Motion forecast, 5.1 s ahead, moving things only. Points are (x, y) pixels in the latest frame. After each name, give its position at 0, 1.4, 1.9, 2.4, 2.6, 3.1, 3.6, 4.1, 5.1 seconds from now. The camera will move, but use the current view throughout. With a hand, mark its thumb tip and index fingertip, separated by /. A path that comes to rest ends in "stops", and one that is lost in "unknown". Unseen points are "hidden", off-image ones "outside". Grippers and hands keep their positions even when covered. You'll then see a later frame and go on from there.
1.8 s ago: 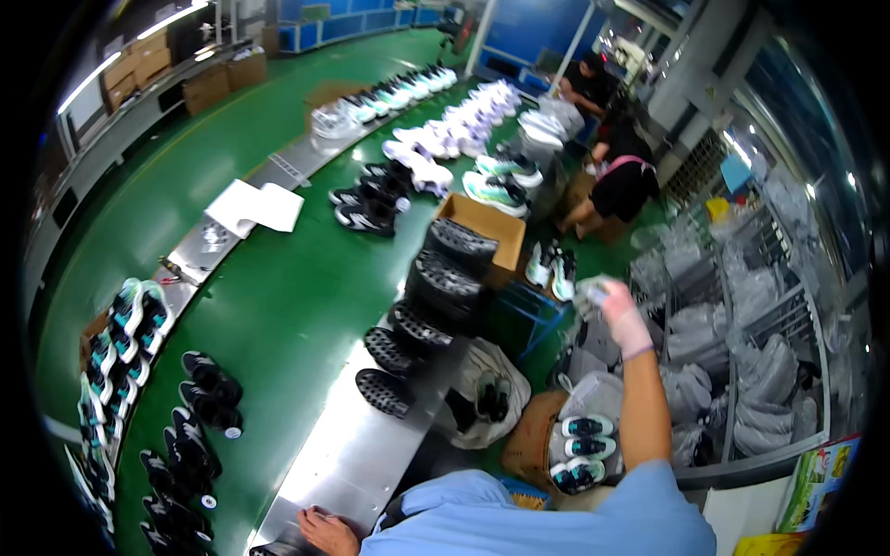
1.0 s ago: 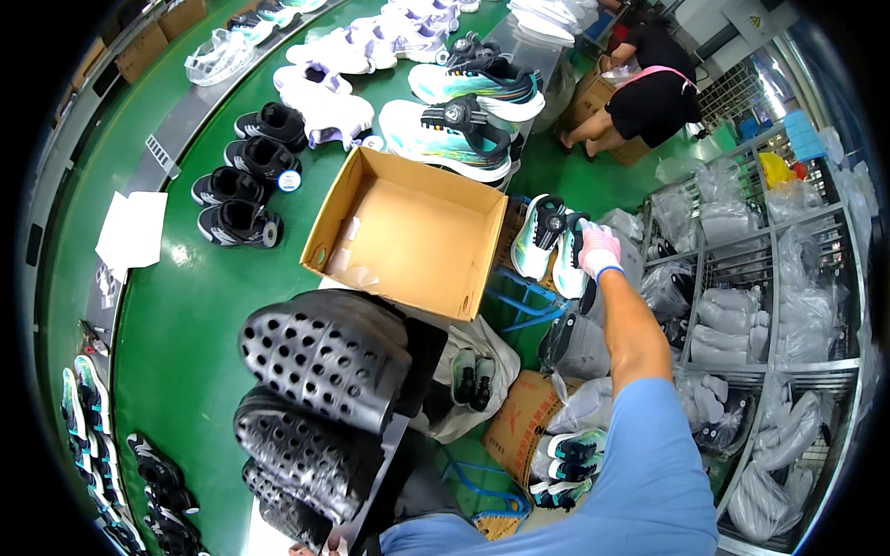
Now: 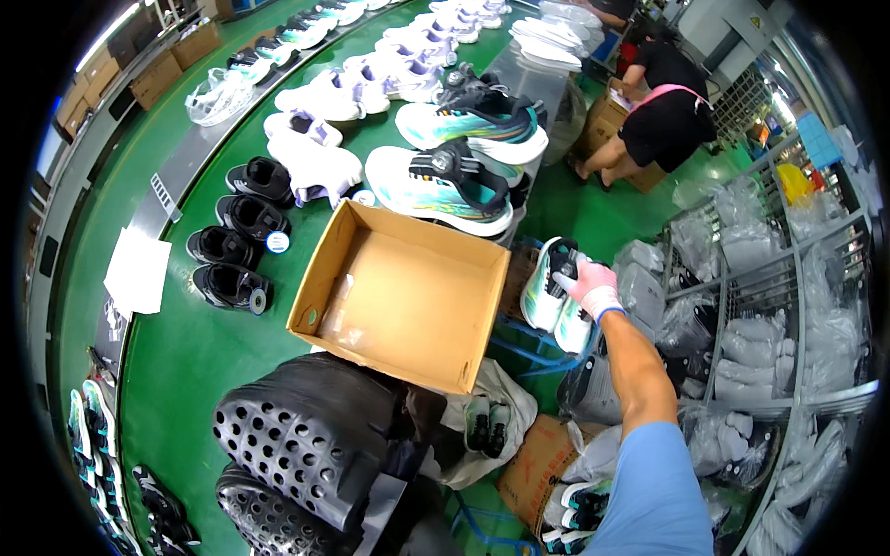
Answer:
white, mint and black dial sneaker: (548, 284) outside outside outside outside outside outside (258, 550) (263, 548)
white, mint and black dial sneaker: (577, 313) outside outside outside outside outside outside outside outside
left hand: outside outside outside outside outside outside outside outside/(241, 538) (280, 548)/(279, 543)
right hand: (557, 279)/(578, 265) outside outside outside outside outside outside outside/(280, 538) (301, 543)/(300, 526)

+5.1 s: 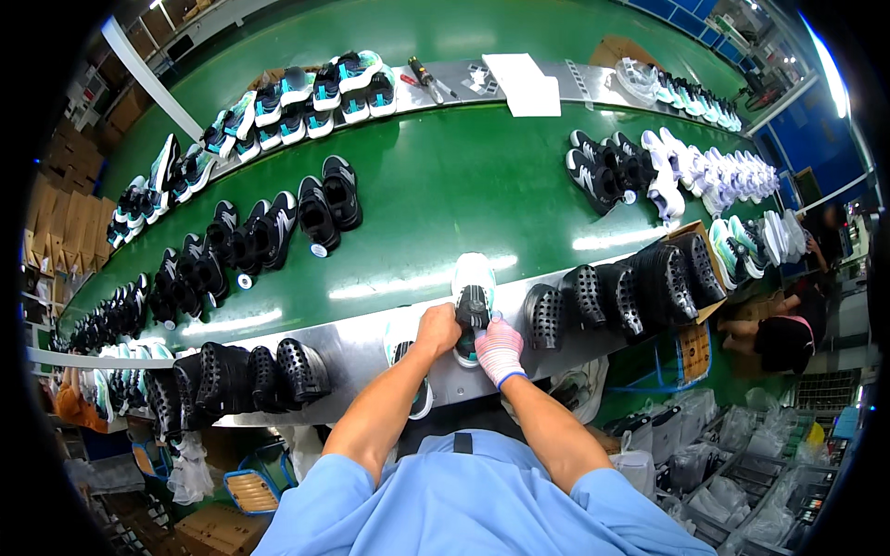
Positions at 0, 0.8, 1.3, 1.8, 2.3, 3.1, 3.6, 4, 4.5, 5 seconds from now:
white, mint and black dial sneaker: (473, 304) (452, 317) stops
white, mint and black dial sneaker: (403, 350) (414, 353) (387, 372) (393, 374) (394, 375) (396, 367) (399, 361) stops
left hand: (452, 321)/(450, 317) (405, 379)/(394, 345) (376, 406)/(368, 392) (382, 388)/(381, 381) (384, 388)/(381, 378) (391, 373)/(399, 381) (393, 377)/(398, 384) stops
right hand: (481, 332)/(493, 322) (423, 377)/(436, 363) (429, 373)/(411, 343) (414, 365)/(398, 360) (410, 371)/(399, 354) (416, 372)/(395, 347) (427, 379)/(403, 359) (400, 373)/(405, 357) stops

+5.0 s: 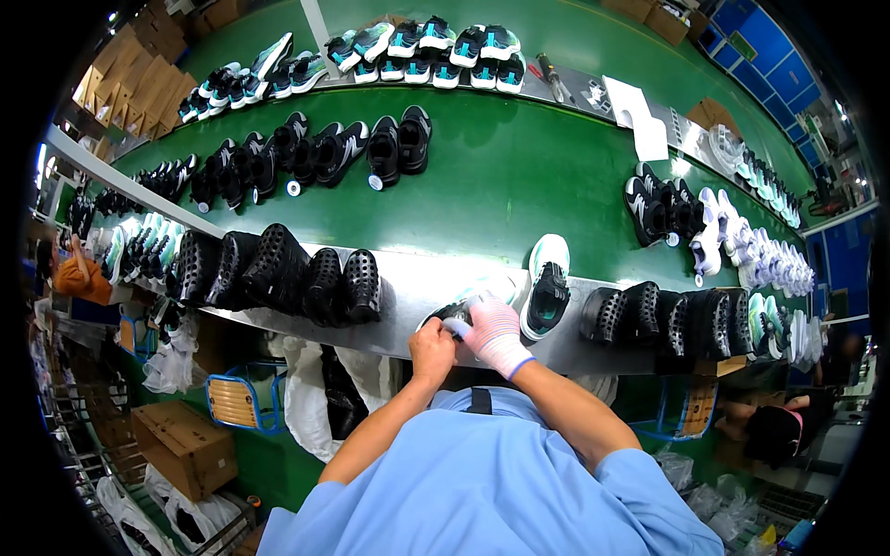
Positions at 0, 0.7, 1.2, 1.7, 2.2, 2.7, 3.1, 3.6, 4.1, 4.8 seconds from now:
white, mint and black dial sneaker: (545, 285) (545, 285) (545, 285) (545, 285) (545, 285) (545, 285) (545, 285) (545, 285) (546, 280) (505, 306)
white, mint and black dial sneaker: (466, 307) (466, 307) (466, 308) (465, 310) (464, 311) (467, 310) (464, 311) (463, 311) (469, 305) (437, 309)
left hand: (445, 328)/(449, 335) (447, 325)/(451, 333) (444, 327)/(449, 334) (451, 325)/(455, 333) (450, 325)/(454, 336) (451, 326)/(454, 334) (444, 327)/(450, 336) (444, 329)/(448, 336) (467, 331)/(457, 296) (486, 338)/(481, 317)
right hand: (460, 323)/(469, 310) (456, 318)/(468, 309) (452, 325)/(464, 310) (459, 326)/(456, 310) (462, 326)/(465, 309) (460, 328)/(462, 309) (455, 325)/(464, 306) (454, 323)/(460, 309) (527, 329)/(537, 318) (523, 321)/(510, 293)

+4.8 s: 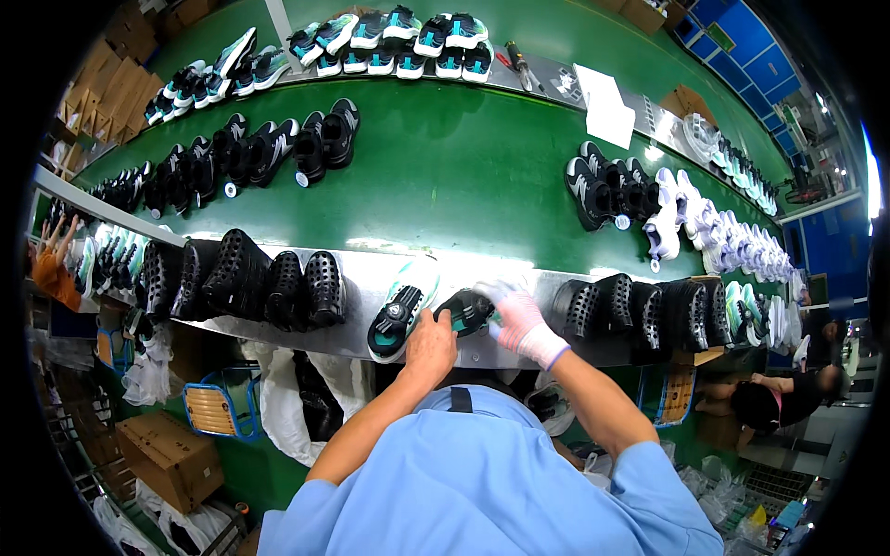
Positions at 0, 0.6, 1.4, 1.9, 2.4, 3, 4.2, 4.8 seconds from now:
left hand: (453, 336)/(447, 314) (466, 323)/(454, 304) (455, 319)/(443, 326) (461, 315)/(447, 318) stops
right hand: (491, 318)/(475, 290) (493, 317)/(466, 295) (471, 325)/(465, 308) (476, 325)/(473, 311) (472, 323)/(484, 315) (469, 326)/(474, 309) (473, 317)/(484, 309) (474, 322)/(482, 306)

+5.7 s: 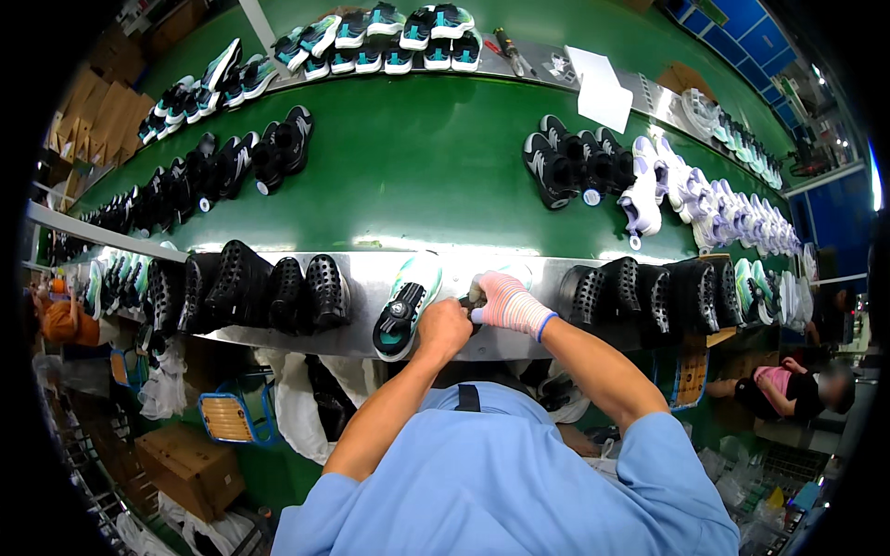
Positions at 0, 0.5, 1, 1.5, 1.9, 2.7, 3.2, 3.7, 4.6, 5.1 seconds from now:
white, mint and black dial sneaker: (477, 302) (487, 298) (484, 299) (485, 299) (485, 306) (459, 311) (472, 297) (493, 316) (579, 379) (613, 386)
white, mint and black dial sneaker: (406, 306) (406, 306) (406, 306) (406, 306) (410, 301) (420, 301) (432, 293) (436, 301) (569, 363) (614, 369)
left hand: (463, 309)/(455, 314) (462, 310)/(454, 314) (459, 309)/(454, 315) (459, 308)/(453, 319) (451, 327)/(443, 312) (421, 350)/(394, 314) (426, 331)/(413, 302) (393, 314)/(398, 302) (467, 361)/(493, 336) (453, 365)/(477, 338)
right hand: (475, 316)/(476, 300) (471, 315)/(479, 300) (469, 316)/(480, 302) (467, 313)/(479, 298) (472, 318)/(478, 303) (459, 324)/(478, 286) (455, 318)/(485, 294) (416, 348)/(421, 340) (535, 381)/(537, 379) (550, 397)/(550, 397)

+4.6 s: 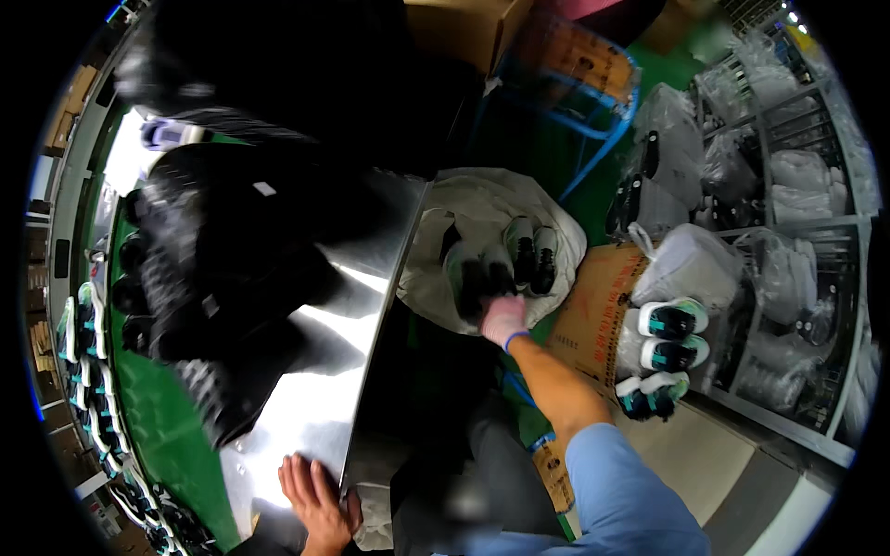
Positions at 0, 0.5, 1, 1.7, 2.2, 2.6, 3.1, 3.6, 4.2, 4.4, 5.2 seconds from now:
white, mint and black dial sneaker: (464, 279) (467, 252) (467, 252) hidden hidden hidden hidden hidden hidden hidden hidden
mint and black sneaker: hidden hidden hidden (808, 201) outside (297, 537) (270, 532) (283, 479) (221, 514) (230, 500) (230, 473)
mint and black sneaker: hidden hidden hidden hidden hidden (257, 507) (207, 544) (234, 519) (245, 524) (260, 511) (266, 506)
left hand: (351, 489)/(315, 462) (360, 493)/(330, 460) (452, 500)/(401, 435) (756, 211)/(649, 113) outside (322, 541)/(317, 524) (275, 548)/(246, 536) (305, 526)/(297, 523) (273, 512)/(242, 499) (271, 499)/(250, 490) (265, 467)/(237, 457)
right hand: (484, 320)/(485, 311) (492, 349)/(499, 338) unknown

